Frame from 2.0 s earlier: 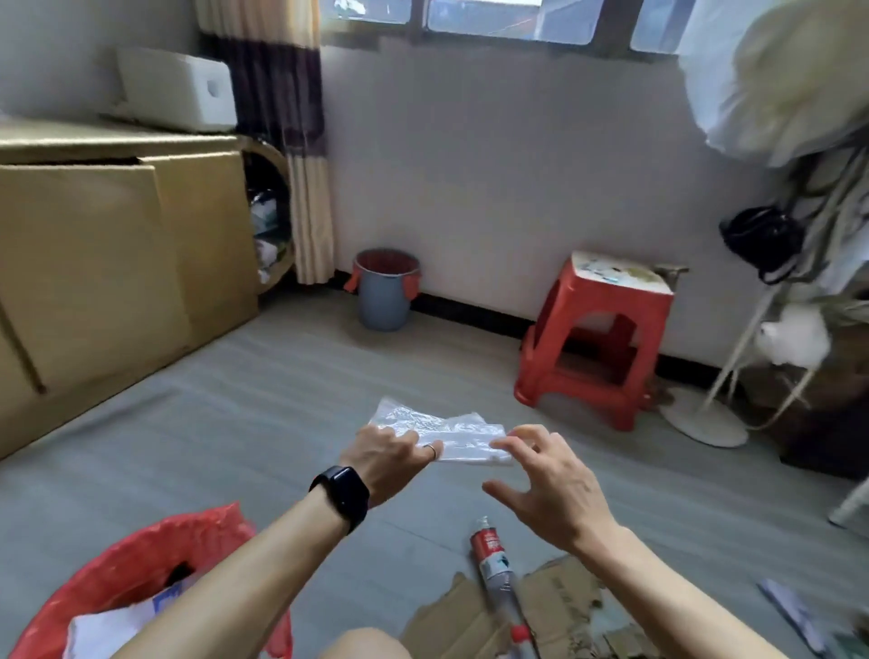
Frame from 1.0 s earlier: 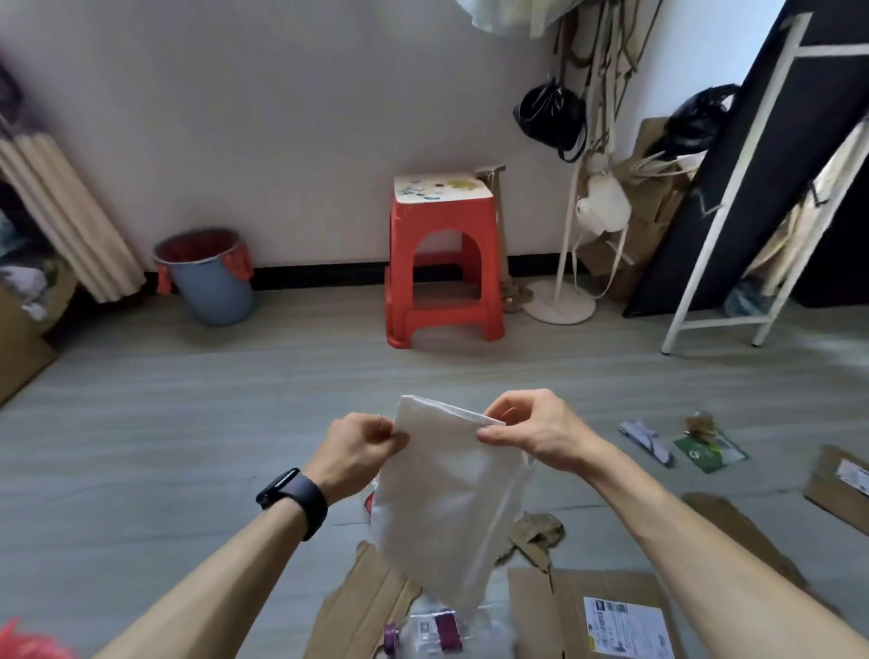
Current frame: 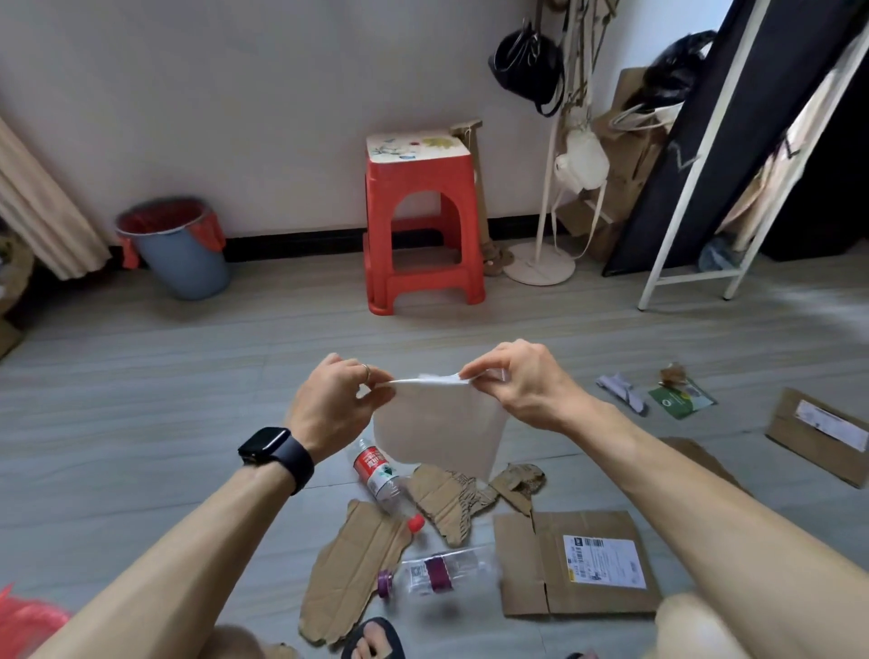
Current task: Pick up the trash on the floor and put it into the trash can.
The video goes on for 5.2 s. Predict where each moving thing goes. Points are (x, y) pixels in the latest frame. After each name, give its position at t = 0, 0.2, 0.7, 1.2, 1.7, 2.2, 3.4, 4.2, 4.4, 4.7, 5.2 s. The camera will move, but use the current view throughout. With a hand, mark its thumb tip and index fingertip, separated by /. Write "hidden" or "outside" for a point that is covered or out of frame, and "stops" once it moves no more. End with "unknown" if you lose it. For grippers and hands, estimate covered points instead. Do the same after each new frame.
translucent white plastic bag: (440, 424) (436, 435) (446, 440) (419, 389) (435, 436) (423, 410) (388, 409) (296, 420) (274, 431) (179, 430) (65, 459)
left hand: (392, 388)/(395, 378) (396, 378)/(389, 380) (405, 397)/(414, 376) (395, 383)/(390, 378) (420, 419)/(403, 377) (404, 400)/(382, 401) (350, 426)/(370, 382) (244, 430)/(250, 382) (223, 446)/(227, 439) (156, 424)/(186, 425) (70, 465)/(66, 445)
right hand: (471, 380)/(461, 375) (474, 369)/(463, 367) (473, 365)/(463, 364) (443, 382)/(453, 381) (460, 360)/(443, 359) (424, 408)/(425, 374) (409, 408)/(419, 409) (348, 415)/(325, 399) (300, 435)/(317, 416) (215, 401)/(233, 411) (83, 478)/(74, 467)

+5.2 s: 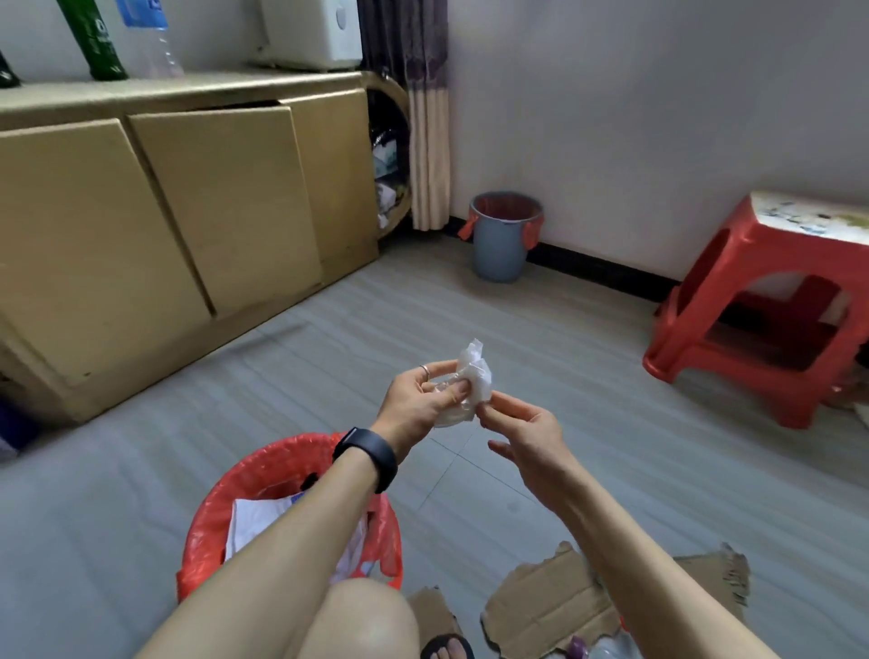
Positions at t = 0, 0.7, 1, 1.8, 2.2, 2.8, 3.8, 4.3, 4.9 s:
translucent white plastic bag: (467, 383) (340, 521) (341, 537) (334, 522) hidden hidden hidden hidden hidden
left hand: (470, 391)/(464, 371) (353, 543)/(319, 510) (347, 563)/(324, 505) (348, 564)/(322, 522) (462, 481)/(461, 448) outside outside outside outside
right hand: (476, 406)/(471, 393) (363, 512)/(382, 466) (363, 515)/(382, 466) (369, 512)/(388, 474) (555, 491)/(556, 453) outside outside outside outside

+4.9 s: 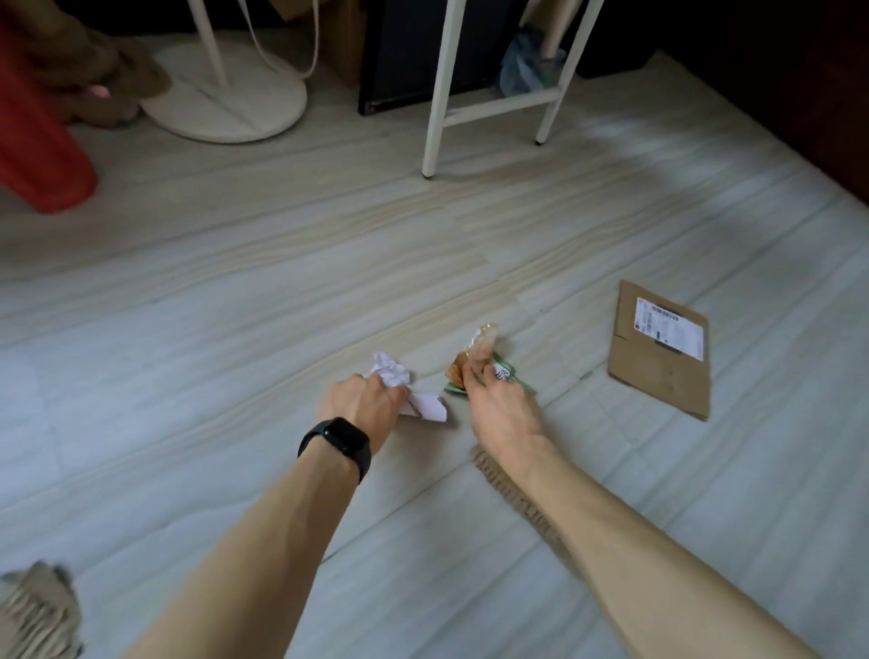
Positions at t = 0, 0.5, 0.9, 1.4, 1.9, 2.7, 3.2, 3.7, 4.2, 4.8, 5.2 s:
crumpled white paper: (390, 370) (223, 558) hidden hidden hidden hidden hidden hidden hidden hidden hidden
rolled white paper: (424, 406) (273, 576) hidden hidden hidden hidden hidden hidden hidden hidden hidden
green packet with brown wrapper: (479, 367) (390, 470) hidden hidden hidden hidden hidden hidden hidden hidden hidden
left hand: (388, 398)/(403, 380) (180, 587)/(242, 526) unknown
right hand: (489, 395)/(470, 356) (407, 484)/(395, 460) unknown

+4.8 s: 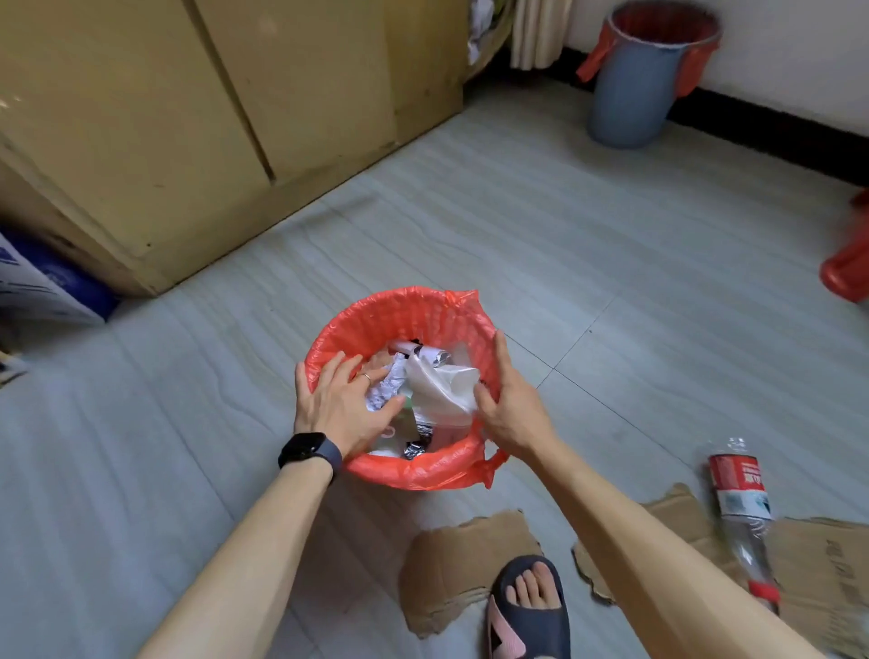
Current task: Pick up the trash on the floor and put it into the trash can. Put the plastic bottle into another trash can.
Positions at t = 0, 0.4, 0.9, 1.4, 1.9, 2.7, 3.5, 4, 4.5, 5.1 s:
plastic bottle with red cap and label: (747, 516) (747, 516) (747, 516) (747, 516) (747, 516) (706, 449) outside outside outside (628, 47)
plastic bottle with purple cap and label: (721, 619) (721, 619) (721, 619) (721, 619) outside outside hidden outside outside outside
left hand: (400, 394)/(383, 372) (484, 396)/(480, 357) (849, 517)/(851, 496) (736, 622)/(722, 590) (788, 582)/(767, 542) (806, 452)/(790, 407) unknown
right hand: (478, 383)/(498, 328) (696, 433)/(695, 428) outside outside outside outside unknown

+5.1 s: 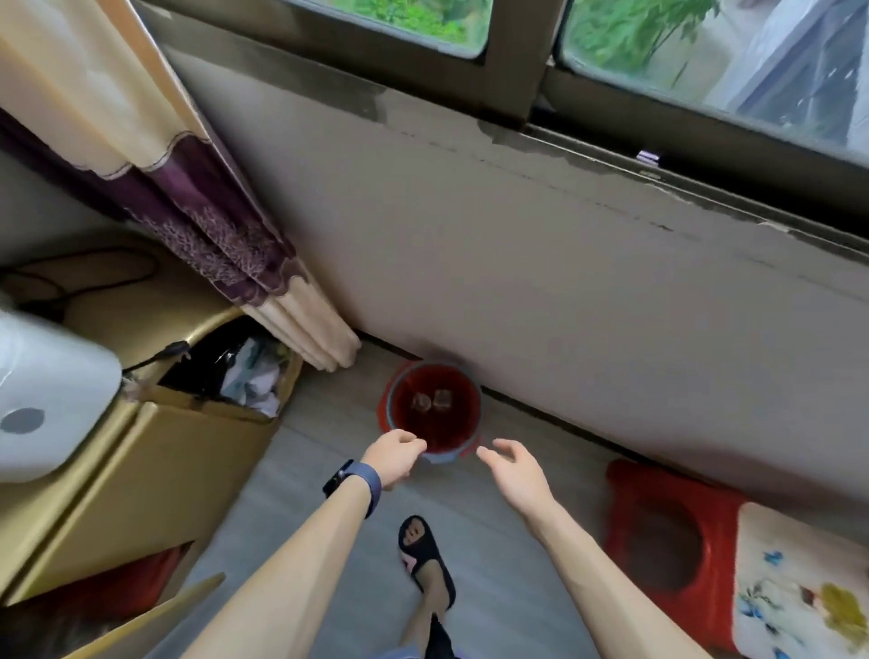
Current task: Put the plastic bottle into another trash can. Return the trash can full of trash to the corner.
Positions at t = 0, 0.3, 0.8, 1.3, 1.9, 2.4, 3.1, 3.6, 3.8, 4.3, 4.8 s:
left hand: (423, 439)/(418, 439) (472, 448)/(469, 441) outside/(774, 658) outside outside outside outside outside unknown
right hand: (481, 447)/(493, 440) (546, 477)/(544, 466) outside outside outside outside outside outside unknown

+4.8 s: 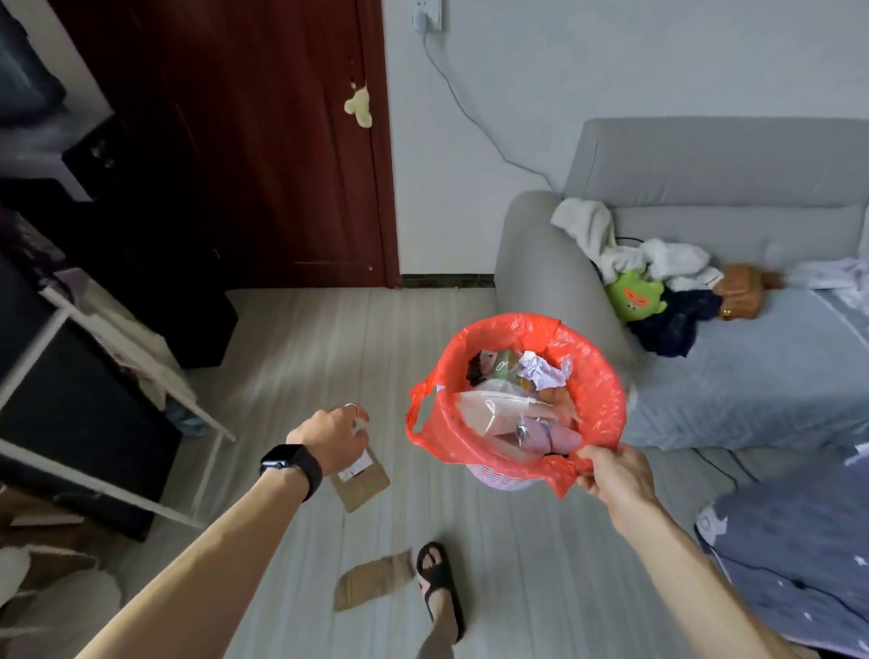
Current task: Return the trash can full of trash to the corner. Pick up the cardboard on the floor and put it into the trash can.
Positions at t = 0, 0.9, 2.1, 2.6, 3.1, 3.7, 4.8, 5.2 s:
basket trash can with red liner: (523, 401) (492, 234) (466, 266) (467, 248) (458, 162) hidden hidden hidden
left hand: (362, 428)/(368, 419) (423, 215)/(422, 219) (428, 221)/(430, 199) (426, 229)/(430, 209) (413, 194)/(406, 197) (389, 282)/(377, 297) (377, 480)/(374, 505) (372, 530)/(373, 548)
right hand: (580, 456)/(579, 456) (521, 242)/(520, 249) (472, 281)/(474, 277) (467, 267)/(467, 267) (433, 174)/(429, 172) (378, 213)/(365, 219) (325, 412)/(302, 429) (341, 460)/(326, 470)

